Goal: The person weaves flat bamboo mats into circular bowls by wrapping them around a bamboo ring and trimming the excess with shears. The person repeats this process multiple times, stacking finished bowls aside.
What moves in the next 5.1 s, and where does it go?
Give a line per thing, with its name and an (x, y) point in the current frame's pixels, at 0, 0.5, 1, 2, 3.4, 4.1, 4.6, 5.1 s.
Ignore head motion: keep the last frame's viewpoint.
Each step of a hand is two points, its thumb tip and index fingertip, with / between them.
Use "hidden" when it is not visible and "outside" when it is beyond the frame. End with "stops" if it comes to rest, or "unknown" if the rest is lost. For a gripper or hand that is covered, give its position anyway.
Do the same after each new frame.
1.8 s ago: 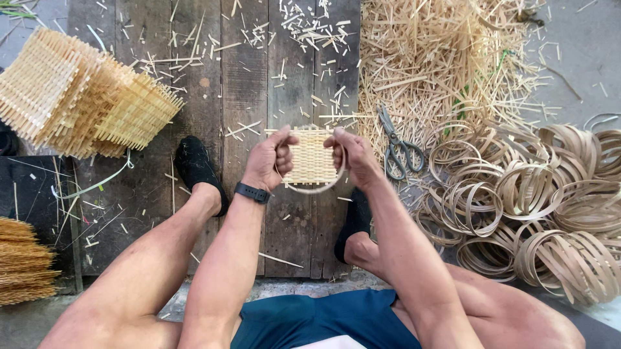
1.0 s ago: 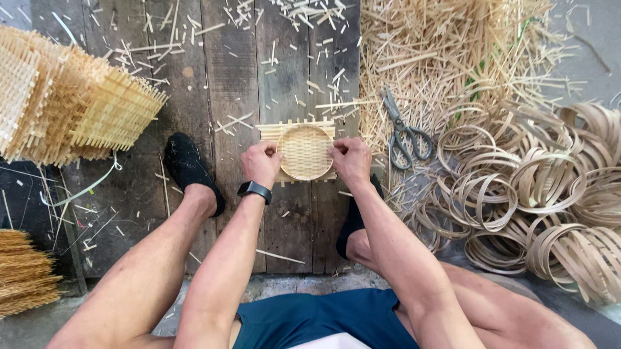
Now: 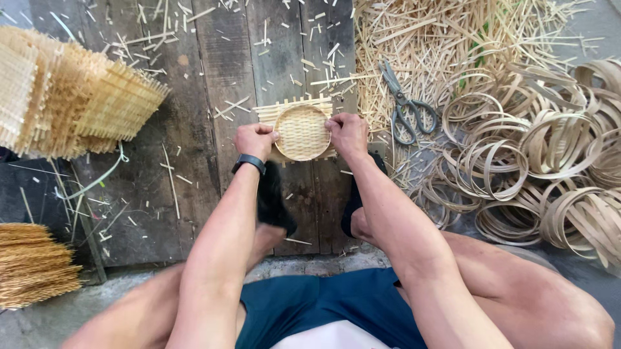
woven bamboo mat: (299, 131) (303, 130) (311, 132) (312, 134) (308, 134) (306, 139) stops
left hand: (277, 134)/(272, 128) (279, 120)/(275, 111) (306, 108)/(305, 98) (301, 106)/(302, 103) (301, 102)/(301, 103) (302, 109)/(301, 114) stops
right hand: (329, 121)/(332, 118) (328, 122)/(331, 119) (327, 143)/(331, 143) (308, 162)/(308, 170) (318, 109)/(314, 103) (324, 117)/(326, 112) (326, 124)/(330, 119) (329, 126)/(330, 129)

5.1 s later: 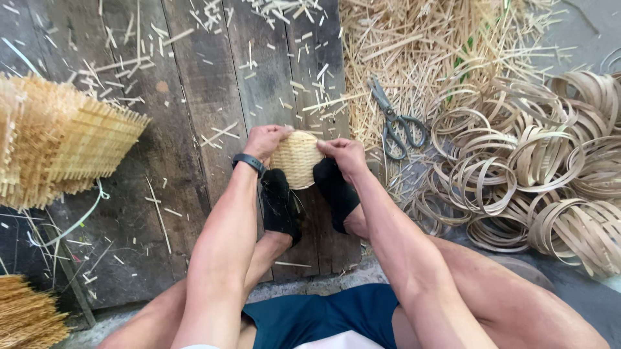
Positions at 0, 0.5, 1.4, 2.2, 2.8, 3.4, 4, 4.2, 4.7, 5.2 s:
woven bamboo mat: (297, 159) (297, 162) (300, 128) (300, 131) (305, 143) (310, 144) stops
bamboo ring: (297, 159) (297, 160) hidden (302, 134) (305, 144) (310, 146) stops
metal shears: (392, 118) (392, 118) (392, 118) (391, 131) (375, 143) (358, 138) (355, 135) (360, 138) (369, 133) (361, 137)
round wooden mold with block handle: hidden hidden (293, 121) (304, 135) (306, 142) (313, 147) (316, 144) (313, 145) stops
left hand: (291, 129)/(290, 133) (276, 143)/(266, 141) (290, 154)/(293, 145) (319, 153)/(313, 125) (316, 162)/(322, 127) (320, 163)/(307, 126) (326, 158)/(308, 130) (319, 163)/(312, 132) (311, 164)/(319, 134) (327, 159)/(297, 128)
right hand: (321, 144)/(322, 146) (282, 129)/(292, 131) (474, 106)/(479, 115) (394, 155)/(402, 146) (371, 161)/(390, 146) (365, 146)/(385, 137) (368, 149)/(380, 132) (374, 144)/(385, 138) (376, 146)/(392, 138) (374, 144)/(386, 131)

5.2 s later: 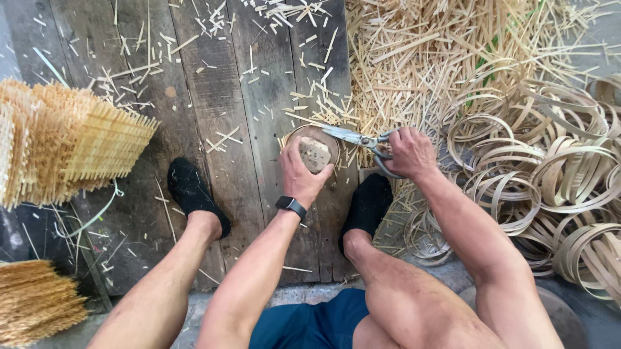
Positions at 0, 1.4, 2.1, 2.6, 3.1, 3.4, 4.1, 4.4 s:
woven bamboo mat: (312, 150) (317, 154) (319, 158) (331, 161) (336, 169) (334, 170) (323, 157) (329, 159)
bamboo ring: (312, 150) (317, 154) (319, 158) (331, 161) (336, 169) (334, 170) (323, 157) (329, 159)
metal shears: (369, 142) (373, 144) (365, 143) (409, 120) stops
round wooden mold with block handle: (313, 152) (320, 154) (323, 158) (331, 162) (335, 170) (334, 165) (323, 156) (343, 169)
left hand: (330, 167)/(298, 135) (317, 169)/(320, 137) (310, 173)/(332, 148) (325, 155)/(302, 129) (323, 152)/(318, 145) (320, 146)/(319, 144) (307, 165)/(312, 166) (326, 176)/(318, 161)
right hand: (384, 150)/(398, 137) (386, 151)/(404, 143) (381, 151)/(395, 139) (410, 147)/(432, 126) (352, 151)/(353, 149) (352, 150)/(354, 151) (343, 162)/(345, 165) (341, 165)/(351, 157)

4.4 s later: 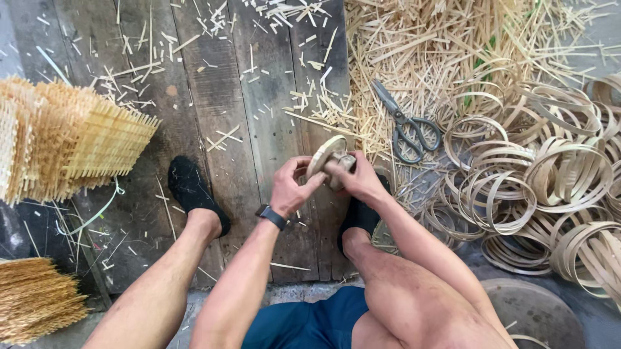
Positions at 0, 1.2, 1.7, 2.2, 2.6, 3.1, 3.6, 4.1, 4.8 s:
woven bamboo mat: (323, 157) (278, 180) hidden hidden hidden hidden hidden hidden hidden
bamboo ring: (323, 157) (278, 180) hidden hidden hidden hidden hidden hidden hidden
round wooden mold with block handle: (337, 167) (344, 171) (335, 167) (309, 156) (307, 156) (313, 167) hidden hidden hidden
woven bamboo mat: (115, 142) (115, 142) (115, 142) (115, 142) (110, 139) (267, 136) (306, 155) (303, 154) (316, 161)
left hand: (320, 174)/(312, 159) (259, 172)/(260, 174) (319, 159)/(322, 166) (158, 125)/(142, 117) (112, 156)/(93, 163) (238, 149)/(238, 153) (282, 156)/(278, 150) (280, 159)/(275, 150) (260, 151)/(245, 139)
right hand: (335, 163)/(345, 155) (357, 173)/(354, 166) (353, 170)/(344, 160) (330, 159)/(324, 149) (334, 167)/(329, 167) (346, 147)/(343, 139) (331, 155)/(335, 148) (327, 154)/(334, 147) (439, 95)/(445, 95)

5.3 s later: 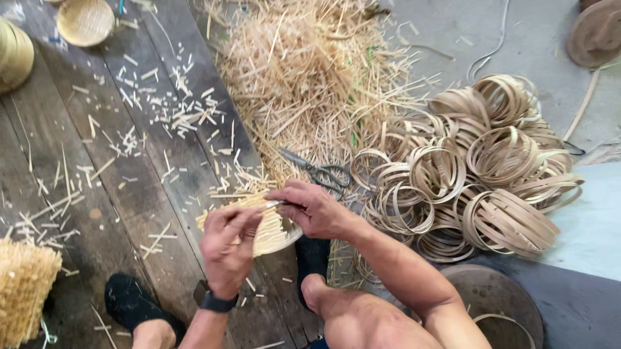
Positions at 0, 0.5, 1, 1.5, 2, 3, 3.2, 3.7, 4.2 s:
woven bamboo mat: (257, 221) (257, 221) (257, 221) (257, 221) (257, 221) (246, 216) (245, 214) (245, 215) (254, 213)
bamboo ring: (270, 228) (278, 283) (249, 235) (248, 245) (232, 233) (247, 216) (246, 214) (246, 217) (251, 218)
left hand: (260, 219)/(254, 205) (232, 215)/(248, 251) (183, 224)/(210, 225) (207, 215)/(208, 229) (188, 210)/(200, 220) (223, 223)/(216, 220) (223, 223)/(216, 220) (220, 220)/(214, 221) (241, 193)/(241, 190)
right hand: (283, 210)/(274, 199) (260, 251)/(257, 247) (262, 204)/(257, 199) (253, 195)/(264, 223) (250, 203)/(253, 211) (266, 201)/(269, 197) (265, 198)/(269, 195) (266, 202)/(271, 197) (261, 221)/(267, 226)

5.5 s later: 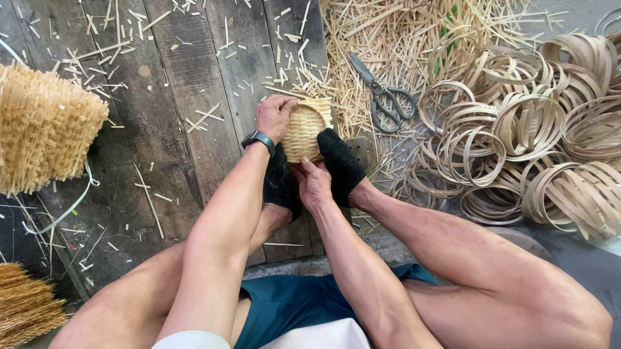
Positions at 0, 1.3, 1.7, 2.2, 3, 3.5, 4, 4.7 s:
metal shears: (379, 92) (379, 92) (379, 92) (379, 92) (371, 98) (372, 120) (345, 117) (348, 116)
round wooden mold with block handle: hidden hidden hidden hidden (290, 129) (292, 114) (306, 118) (306, 123)
woven bamboo mat: (305, 130) (300, 132) (304, 127) (297, 133) (283, 126) (290, 108) (303, 109) (307, 117)
bamboo ring: (302, 134) (300, 134) (303, 128) (297, 134) (284, 132) (290, 116) (304, 117) (306, 123)
left hand: (294, 103)/(294, 100) (294, 103)/(294, 105) (264, 98)/(263, 102) (289, 116)/(275, 98) (309, 140)/(273, 111) (310, 130)/(308, 100) (317, 138)/(299, 107) (318, 144)/(305, 110)
right hand: (304, 159)/(306, 151) (317, 110)/(321, 114) (288, 96)/(299, 100) (325, 72)/(327, 72) (382, 129)/(393, 109) (365, 139)/(381, 137) (355, 133)/(370, 113) (369, 115)/(376, 111)

